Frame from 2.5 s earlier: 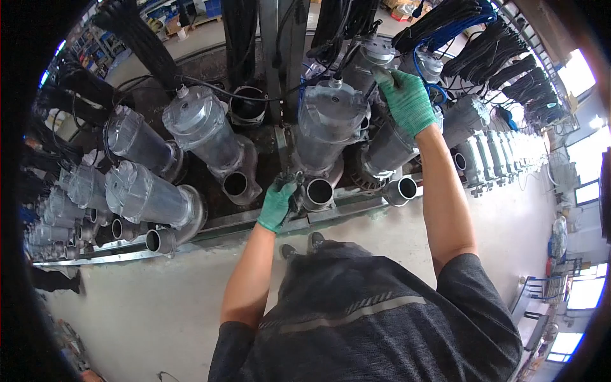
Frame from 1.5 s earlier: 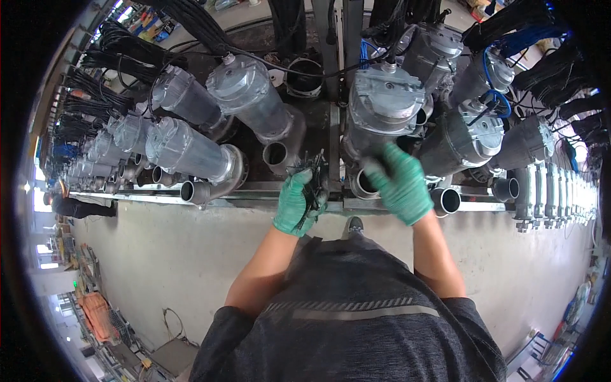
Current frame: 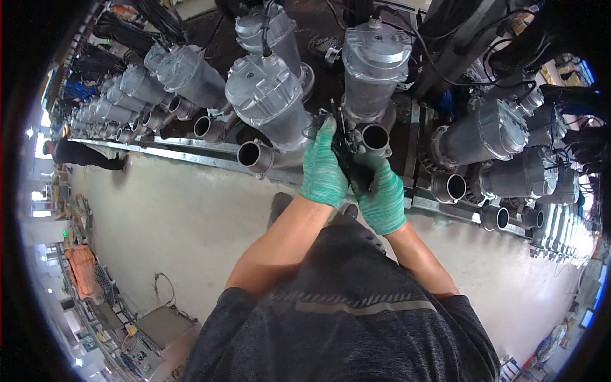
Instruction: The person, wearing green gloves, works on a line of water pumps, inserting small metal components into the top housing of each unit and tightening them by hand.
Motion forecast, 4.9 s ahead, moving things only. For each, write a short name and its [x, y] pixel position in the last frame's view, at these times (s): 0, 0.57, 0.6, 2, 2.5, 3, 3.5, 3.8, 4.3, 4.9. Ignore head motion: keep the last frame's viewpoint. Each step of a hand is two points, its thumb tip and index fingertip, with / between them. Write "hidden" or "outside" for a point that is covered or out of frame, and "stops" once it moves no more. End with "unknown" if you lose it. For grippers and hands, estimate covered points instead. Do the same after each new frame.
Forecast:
bundle of black metal rods: [339, 143] [336, 120] [336, 121] [236, 56] stops
black metal rod: hidden hidden hidden [353, 19] [356, 16] [359, 16] [354, 17] [350, 15] [348, 3] [349, 7]
left hand: [330, 119]/[341, 121] [320, 103]/[332, 101] [319, 102]/[331, 101] [231, 44]/[241, 46] [233, 43]/[246, 46] [231, 42]/[245, 47] [232, 43]/[244, 48] [232, 44]/[247, 45] [234, 39]/[249, 43] [234, 39]/[249, 43]
right hand: [353, 177]/[360, 156] [355, 144]/[364, 121] [355, 145]/[363, 120] [353, 24]/[353, 18] [353, 27]/[357, 21] [346, 29]/[358, 19] [340, 30]/[356, 20] [336, 29]/[356, 17] outside [346, 10]/[354, 4]

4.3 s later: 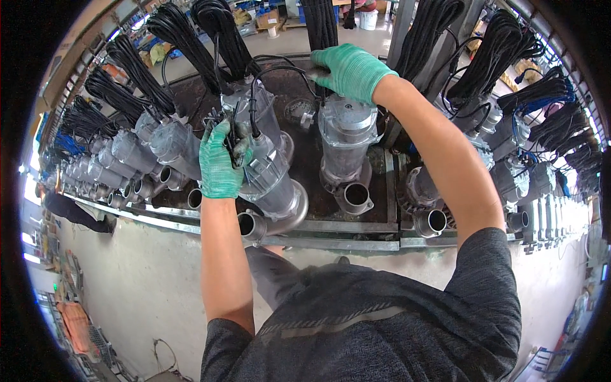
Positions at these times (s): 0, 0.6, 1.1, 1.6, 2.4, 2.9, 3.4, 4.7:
bundle of black metal rods: [229, 134] [229, 133] [228, 133] [228, 133] [229, 132] [229, 132] [221, 136] [212, 138]
left hand: [225, 120]/[237, 123] [224, 120]/[237, 122] [225, 119]/[237, 122] [225, 121]/[236, 122] [226, 119]/[240, 125] [227, 118]/[238, 123] [214, 125]/[223, 129] [200, 120]/[216, 120]
right hand: [313, 75]/[317, 60] [317, 86]/[323, 76] [309, 79]/[314, 71] [315, 79]/[317, 67] [316, 83]/[318, 78] [316, 80]/[316, 65] [301, 88]/[308, 78] [297, 86]/[306, 67]

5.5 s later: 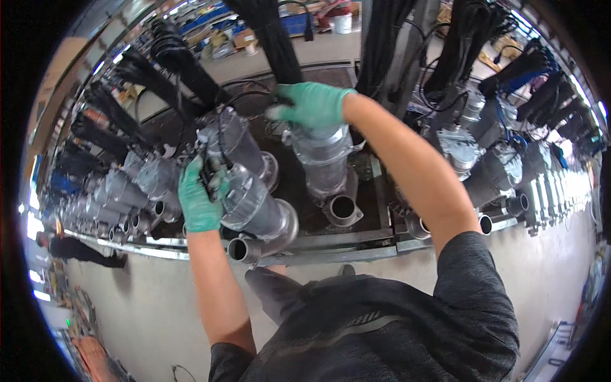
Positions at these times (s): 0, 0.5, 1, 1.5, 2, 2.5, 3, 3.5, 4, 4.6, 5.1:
bundle of black metal rods: [206, 172] [207, 170] [206, 169] [205, 169] [205, 169] [206, 170] [206, 168] [192, 179] [176, 211] [187, 224] [195, 221]
black metal rod: [279, 100] [280, 98] [283, 100] [282, 98] [284, 95] [281, 99] [283, 100] [305, 97] [331, 104] [300, 112] [300, 112]
left hand: [196, 156]/[210, 158] [198, 157]/[213, 161] [197, 156]/[212, 159] [199, 159]/[212, 158] [200, 158]/[212, 158] [198, 158]/[212, 160] [200, 158]/[215, 162] [183, 174]/[201, 175] [173, 203]/[181, 209] [180, 214]/[189, 212] [192, 215]/[196, 219]
right hand: [272, 114]/[277, 92] [265, 112]/[279, 93] [279, 109]/[283, 94] [274, 114]/[285, 95] [271, 112]/[277, 91] [267, 105]/[284, 100] [271, 102]/[283, 103] [288, 94]/[305, 96] [320, 89]/[328, 96] [189, 245]/[195, 236] [208, 249]/[214, 239]

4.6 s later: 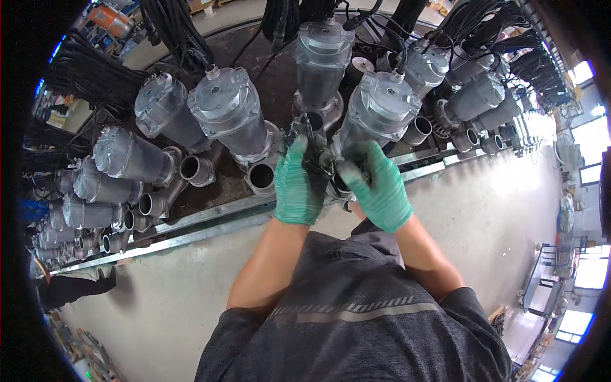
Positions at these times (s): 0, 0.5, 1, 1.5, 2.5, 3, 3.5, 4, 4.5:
bundle of black metal rods: [309, 148] [317, 143] [198, 61] stops
black metal rod: hidden [354, 155] [438, 93] [428, 89] [422, 89] [419, 86] [419, 87] [420, 90] [422, 93]
left hand: [300, 136]/[309, 132] [312, 137]/[318, 141] [199, 56]/[207, 57] [197, 59]/[206, 62] [199, 58]/[206, 58] [200, 57]/[206, 56] [202, 56]/[209, 60] stops
right hand: [341, 170]/[344, 157] [374, 166]/[381, 151] [451, 84]/[454, 77] [433, 84]/[439, 69] [411, 95]/[410, 85] [406, 95]/[412, 86] [411, 96]/[411, 90] [413, 98]/[413, 89] [417, 100]/[415, 89]

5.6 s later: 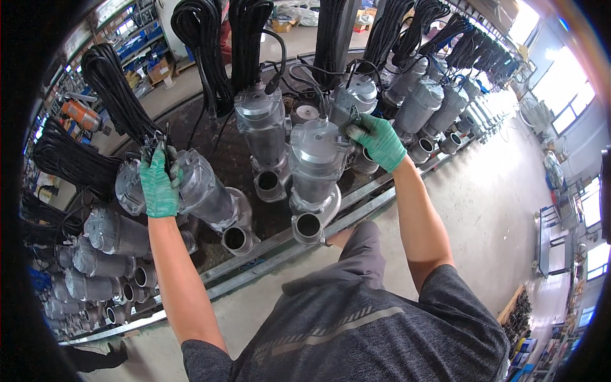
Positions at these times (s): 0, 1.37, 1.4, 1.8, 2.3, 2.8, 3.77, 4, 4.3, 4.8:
bundle of black metal rods: [159, 150] [290, 222] [297, 220] [306, 216] [340, 204] [344, 205] [345, 206] [340, 210] [337, 219] [339, 215]
black metal rod: [351, 122] [345, 126] [345, 126] [351, 117] [362, 96] [357, 103] [363, 99] [361, 99] [357, 104] [357, 105]
left hand: [161, 144]/[167, 145] [289, 219]/[281, 209] [300, 225]/[292, 215] [312, 216]/[308, 210] [346, 206]/[337, 197] [349, 208]/[342, 197] [349, 210]/[342, 197] [345, 216]/[336, 198] [342, 225]/[330, 213] [346, 217]/[333, 208]
right hand: [347, 133]/[344, 124] [345, 109]/[345, 128] [344, 109]/[345, 129] [348, 103]/[347, 114] [351, 83]/[357, 87] [346, 85]/[340, 83] [364, 95]/[348, 89] [366, 97]/[342, 95] [361, 102]/[339, 103] [362, 109]/[347, 103]

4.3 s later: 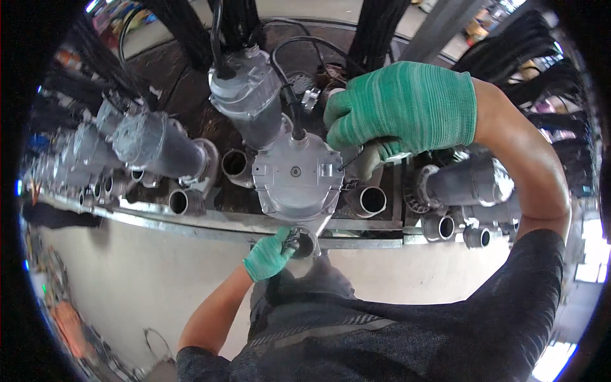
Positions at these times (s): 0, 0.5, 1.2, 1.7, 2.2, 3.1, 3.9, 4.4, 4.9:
bundle of black metal rods: [291, 240] [294, 239] [311, 233] [238, 226] [222, 222] [133, 84] stops
black metal rod: [353, 159] [358, 157] [367, 159] [361, 155] [361, 155] hidden hidden hidden hidden
black metal rod: hidden hidden hidden hidden [246, 232] [223, 93] [318, 37] [312, 39] [302, 36]
left hand: [292, 249]/[289, 228] [299, 246]/[295, 228] [311, 241]/[309, 224] [243, 222]/[247, 210] [222, 207]/[228, 203] [139, 85]/[144, 84] stops
right hand: [369, 156]/[330, 137] [366, 164]/[344, 143] [379, 160]/[382, 132] [238, 256]/[247, 241] [248, 224]/[253, 213] [213, 109]/[233, 82] [327, 54]/[334, 46] [318, 67]/[319, 56] [295, 50]/[317, 46]

